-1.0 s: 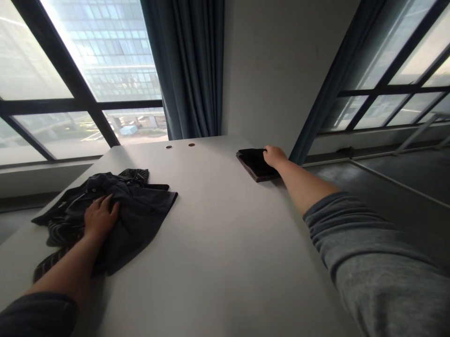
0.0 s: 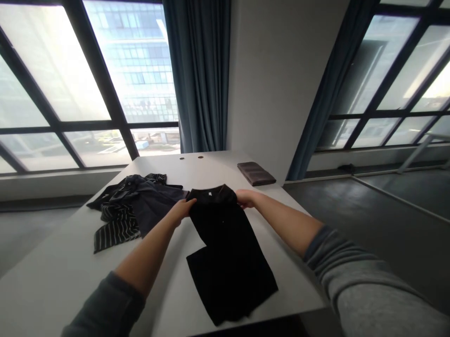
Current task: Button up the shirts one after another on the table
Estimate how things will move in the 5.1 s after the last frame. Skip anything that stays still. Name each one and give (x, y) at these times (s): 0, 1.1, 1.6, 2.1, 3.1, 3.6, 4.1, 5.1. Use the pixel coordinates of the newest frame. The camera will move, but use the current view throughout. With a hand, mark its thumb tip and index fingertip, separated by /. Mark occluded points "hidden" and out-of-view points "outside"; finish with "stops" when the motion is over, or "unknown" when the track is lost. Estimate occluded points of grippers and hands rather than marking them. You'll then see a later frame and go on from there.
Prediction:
black shirt: (226, 251) (223, 261) (225, 257) (225, 255) (225, 254) stops
left hand: (199, 200)/(197, 204) (208, 210)/(207, 211) (210, 204)/(211, 205) (209, 208)/(210, 206) (211, 203)/(209, 201) (213, 215)/(213, 216) unknown
right hand: (229, 202)/(228, 200) (213, 215)/(210, 213) (214, 208)/(215, 204) (213, 208)/(215, 207) (215, 205)/(217, 203) (216, 203)/(219, 202) (216, 215)/(215, 209) (217, 204)/(218, 204)

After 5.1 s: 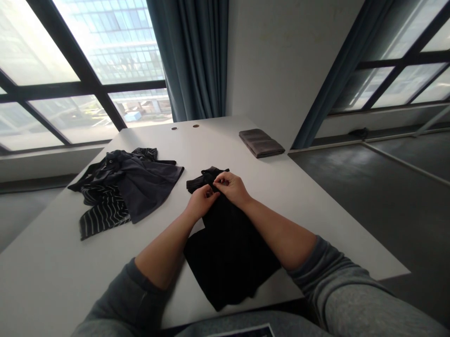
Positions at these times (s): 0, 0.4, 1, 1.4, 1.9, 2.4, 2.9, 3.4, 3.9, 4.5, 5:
black shirt: (226, 243) (222, 235) (225, 236) (224, 236) (223, 238) (222, 238) (223, 235) (150, 162) (154, 170) (91, 176) (91, 176)
gray-brown shirt: (261, 142) (261, 142) (261, 142) (261, 142) (261, 142) (261, 142) (261, 142) (259, 139) (258, 139) (252, 142) (217, 240)
left hand: (219, 193)/(213, 196) (213, 189)/(205, 192) (214, 188)/(212, 189) (210, 190)/(207, 194) (209, 194)/(206, 195) (213, 197)/(213, 194) (213, 199)/(216, 189) (118, 120)/(114, 116) (138, 171)/(133, 157) (206, 163)/(209, 139) (180, 190)/(171, 185)
right hand: (215, 182)/(215, 182) (219, 194)/(216, 190) (215, 195)/(214, 185) (216, 193)/(214, 189) (215, 197)/(214, 188) (215, 198)/(210, 191) (216, 179)/(216, 178) (244, 148)/(248, 139) unknown

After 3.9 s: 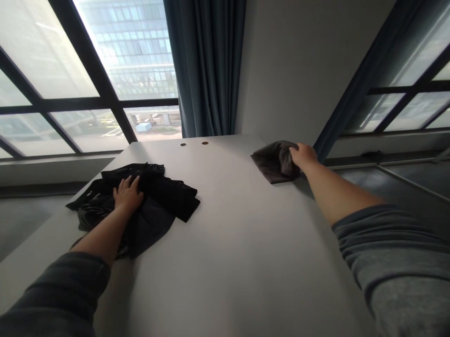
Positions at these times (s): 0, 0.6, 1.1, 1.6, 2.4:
black shirt: (158, 190) (71, 250) stops
gray-brown shirt: (282, 172) (312, 210) (231, 305) (193, 280) (120, 205)
left hand: (142, 191)/(139, 176) (227, 209)/(233, 180) (186, 222)/(177, 213) (153, 179)/(154, 164) (129, 187)/(116, 178)

